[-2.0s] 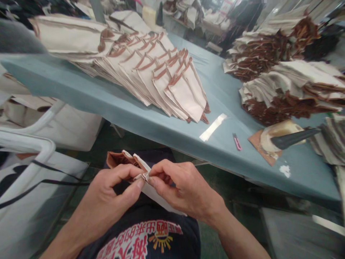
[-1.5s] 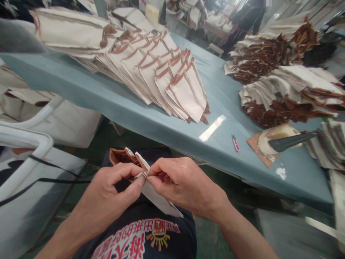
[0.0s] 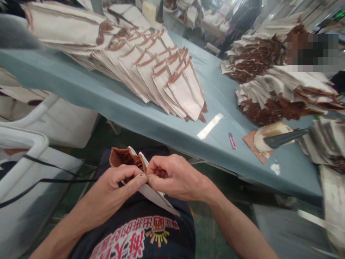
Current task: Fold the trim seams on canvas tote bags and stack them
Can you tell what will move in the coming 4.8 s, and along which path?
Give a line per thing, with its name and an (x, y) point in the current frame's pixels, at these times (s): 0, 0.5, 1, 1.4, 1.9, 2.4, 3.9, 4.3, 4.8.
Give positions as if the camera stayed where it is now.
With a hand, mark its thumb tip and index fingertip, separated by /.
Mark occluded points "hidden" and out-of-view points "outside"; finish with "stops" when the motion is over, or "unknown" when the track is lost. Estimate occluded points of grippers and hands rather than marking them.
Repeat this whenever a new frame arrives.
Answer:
cream canvas tote bag with brown trim: (144, 181) (134, 173) (129, 173) (128, 174) (128, 173) (128, 181) (139, 172) (156, 178) (158, 185)
left hand: (147, 175)/(138, 193) (142, 172)/(141, 187) (141, 172)/(140, 186) (147, 176)/(146, 186) (142, 171)/(142, 186) (144, 182)/(143, 197) unknown
right hand: (150, 181)/(155, 183) (144, 180)/(147, 173) (149, 186)/(147, 179) (149, 190)/(148, 182) (149, 185)/(149, 182) (146, 195)/(151, 193) (178, 189)/(180, 175) (198, 139)/(203, 133) (203, 133)/(201, 137)

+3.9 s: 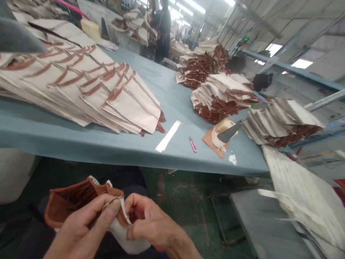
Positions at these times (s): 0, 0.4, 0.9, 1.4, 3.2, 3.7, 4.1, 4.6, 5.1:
cream canvas tote bag with brown trim: (102, 212) (127, 212) (131, 219) (135, 204) (135, 204) (135, 204) (135, 204) (124, 221) (111, 239)
white fabric strip: (168, 136) (168, 136) (168, 136) (170, 136) hidden (178, 87) (133, 156) (102, 194) (52, 224)
right hand: (119, 243)/(128, 216) (157, 156)/(161, 148) (162, 148)/(162, 152) (165, 147)/(163, 153) unknown

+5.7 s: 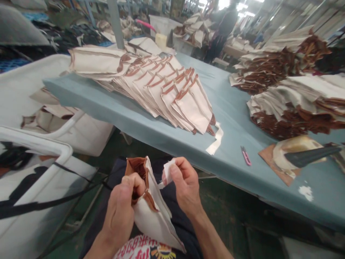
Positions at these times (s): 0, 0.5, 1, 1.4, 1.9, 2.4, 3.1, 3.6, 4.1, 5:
cream canvas tote bag with brown trim: (150, 209) (144, 199) (141, 192) (139, 191) (140, 190) (137, 191) (151, 200) (145, 208) (145, 208) (151, 206)
white fabric strip: (168, 173) (165, 191) (157, 189) (151, 187) (152, 188) (152, 191) (150, 198) (151, 230) (146, 222) (140, 237)
left hand: (128, 176)/(137, 202) (144, 186)/(145, 199) (148, 176)/(156, 187) (144, 177)/(151, 187) (147, 183)/(149, 185) (143, 186)/(151, 191) (142, 183)/(145, 190) (132, 194)/(145, 203) (126, 195)/(145, 195) (114, 203)/(131, 204)
right hand: (168, 164)/(165, 172) (163, 178)/(164, 187) (157, 179)/(160, 186) (153, 177)/(157, 185) (151, 176)/(155, 183) (153, 180)/(157, 188) (157, 169)/(158, 174) (135, 201)/(152, 198) (140, 192)/(156, 196) (137, 208)/(151, 217)

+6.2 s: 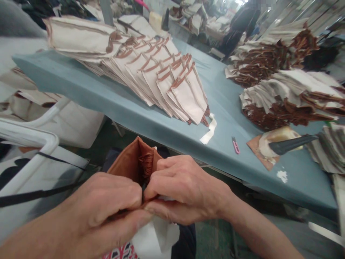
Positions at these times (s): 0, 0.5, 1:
cream canvas tote bag with brown trim: (144, 201) (147, 201) (177, 198)
right hand: (137, 213)/(152, 204) (151, 199)/(167, 189) (158, 197)/(177, 178)

